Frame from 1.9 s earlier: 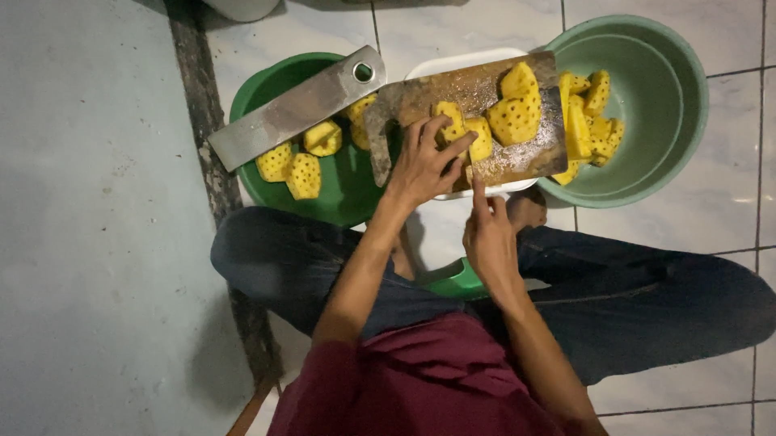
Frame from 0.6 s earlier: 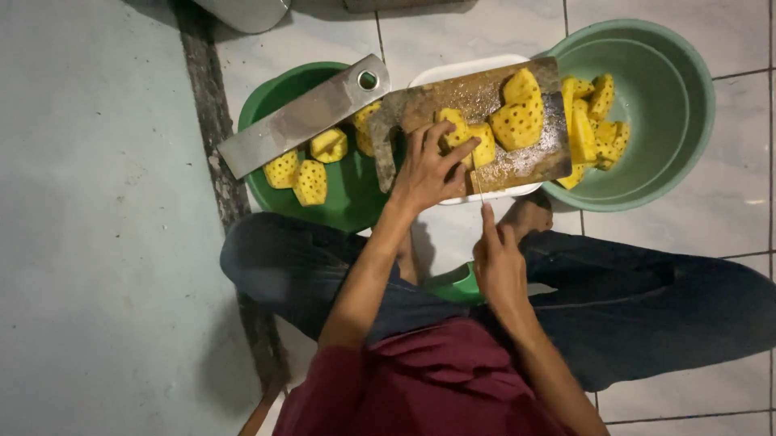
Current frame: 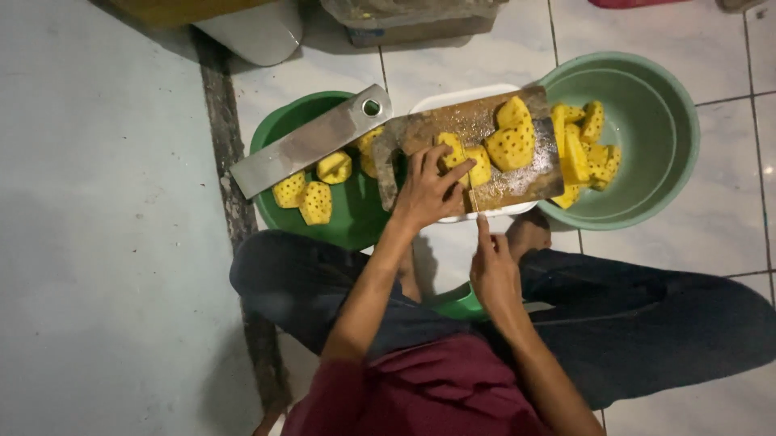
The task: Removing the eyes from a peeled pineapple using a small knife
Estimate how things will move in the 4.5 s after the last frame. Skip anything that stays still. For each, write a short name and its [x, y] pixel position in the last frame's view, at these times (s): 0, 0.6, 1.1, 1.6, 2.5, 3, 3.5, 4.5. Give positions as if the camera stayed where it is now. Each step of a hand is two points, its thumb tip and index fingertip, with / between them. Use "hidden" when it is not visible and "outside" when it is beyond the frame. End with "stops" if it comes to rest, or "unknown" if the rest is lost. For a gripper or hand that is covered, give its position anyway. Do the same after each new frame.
small knife: [477, 210] [478, 218] [478, 215] [474, 199] [481, 223] [473, 192] [480, 220] [498, 245]
right hand: [481, 255]/[480, 216] [483, 271]/[483, 228] [481, 266]/[485, 219] [477, 242]/[478, 204] [486, 274]/[487, 231] [473, 229]/[474, 195] [485, 267]/[486, 225] [505, 303]/[507, 261]

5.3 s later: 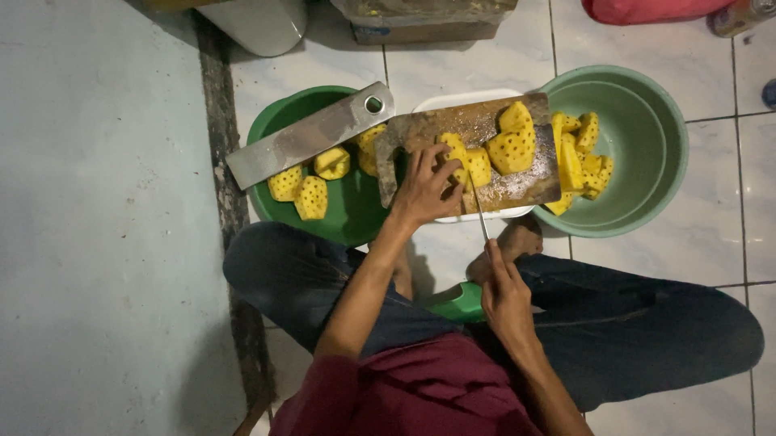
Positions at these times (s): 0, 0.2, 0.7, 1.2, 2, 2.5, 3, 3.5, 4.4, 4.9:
small knife: [484, 228] [482, 222] [473, 186] [477, 208] [473, 206] [475, 208] [473, 199] [470, 190] [474, 207] [472, 202]
left hand: [459, 183]/[460, 165] [457, 182]/[467, 165] [455, 184]/[474, 159] [458, 182]/[464, 158] [458, 181]/[475, 164] stops
right hand: [490, 278]/[489, 238] [486, 274]/[488, 232] [471, 227]/[474, 187] [477, 255]/[480, 213] [475, 246]/[475, 209] [476, 249]/[475, 211] [475, 240]/[476, 201] [472, 231]/[472, 193] [476, 247]/[476, 209] [473, 239]/[473, 203]

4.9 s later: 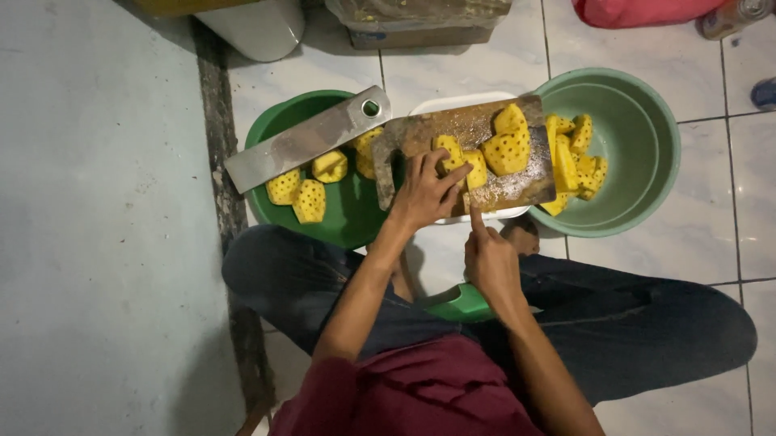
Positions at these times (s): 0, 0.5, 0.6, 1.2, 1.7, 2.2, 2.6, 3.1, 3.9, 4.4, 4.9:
small knife: [470, 202] [471, 207] [471, 206] [476, 223] [484, 240] [481, 224] [483, 216] [481, 219] [474, 204] stops
left hand: [456, 186]/[470, 168] [455, 184]/[474, 164] [455, 185]/[474, 165] [456, 184]/[475, 164] [460, 191]/[468, 155] [460, 193]/[455, 137] [461, 194]/[453, 138] [454, 184]/[470, 162] [453, 189]/[475, 160] stops
right hand: [471, 239]/[471, 204] [473, 240]/[470, 208] [472, 238]/[470, 209] [478, 268]/[479, 231] [491, 293]/[491, 256] [486, 275]/[486, 235] [490, 269]/[489, 229] [489, 269]/[486, 231] [475, 249]/[476, 209] [478, 252]/[477, 215] [476, 244]/[475, 211]

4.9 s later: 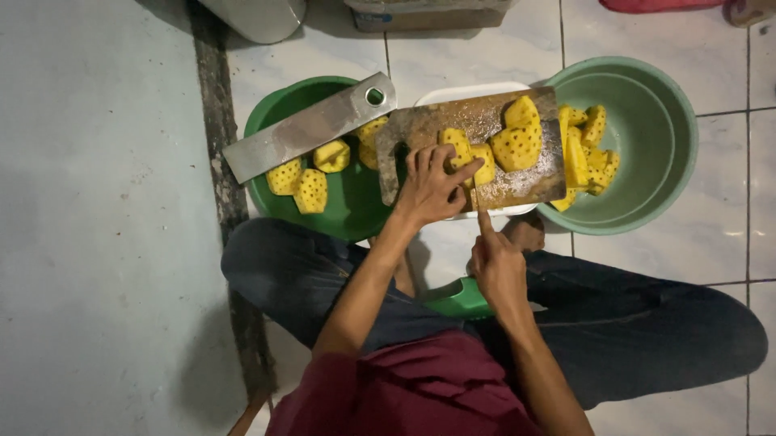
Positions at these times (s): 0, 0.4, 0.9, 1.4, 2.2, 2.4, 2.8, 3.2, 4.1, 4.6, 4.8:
small knife: [478, 203] [477, 205] [477, 200] [474, 184] [471, 183] [475, 202] [472, 181] [477, 209] [475, 193] [481, 204] [486, 208]
left hand: [459, 191]/[481, 161] [458, 188]/[479, 161] [456, 181]/[470, 162] [456, 175]/[468, 167] [457, 176]/[465, 166] [456, 176]/[465, 166] [458, 175]/[466, 164] [458, 174]/[467, 162] [466, 179]/[467, 159] [466, 190]/[469, 169] [467, 191]/[475, 172]
right hand: [479, 242]/[479, 209] [477, 247]/[478, 210] [476, 236]/[476, 199] [474, 220]/[473, 187] [470, 214]/[471, 181] [474, 234]/[472, 205] [472, 214]/[471, 184] [480, 250]/[480, 218] [477, 234]/[478, 197] [479, 249]/[492, 210] [483, 246]/[495, 212]

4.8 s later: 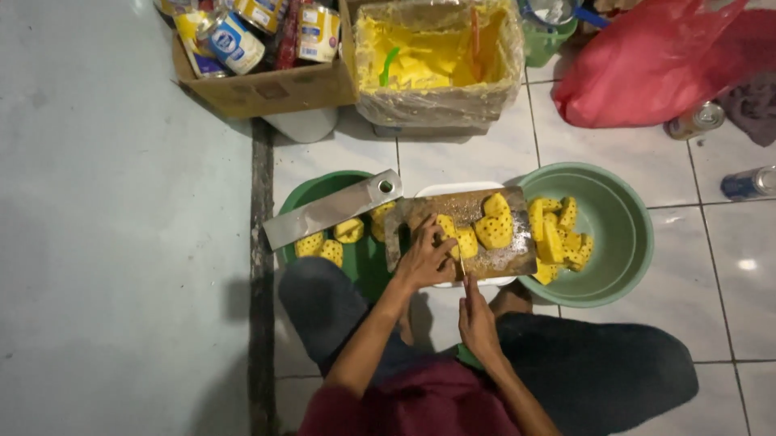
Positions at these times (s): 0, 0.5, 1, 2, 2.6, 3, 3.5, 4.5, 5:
small knife: [464, 271] [465, 265] [462, 276] [468, 284] [456, 254] [459, 272] [466, 296] [464, 280] [461, 272]
right hand: [462, 302]/[471, 275] [462, 298]/[464, 268] [464, 312]/[463, 281] [476, 333]/[474, 296] [456, 287]/[457, 255] [462, 305]/[463, 275] [476, 346]/[472, 308] [468, 327]/[468, 292] [464, 309]/[464, 277]

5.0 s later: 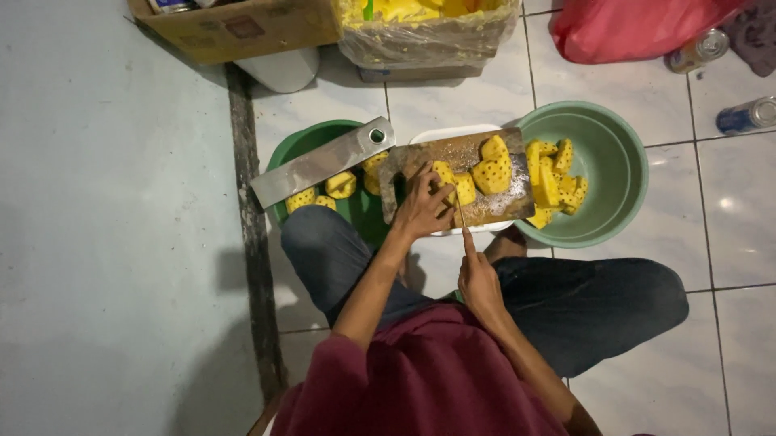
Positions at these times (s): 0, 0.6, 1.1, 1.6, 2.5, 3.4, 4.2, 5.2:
small knife: [463, 225] [460, 206] [470, 246] [468, 234] [463, 222] [469, 231] [459, 206] [479, 252]
right hand: [467, 262]/[467, 229] [463, 243]/[464, 209] [481, 298]/[474, 256] [476, 279]/[473, 243] [465, 252]/[465, 221] [475, 271]/[473, 239] [461, 238]/[463, 205] [486, 298]/[485, 262]

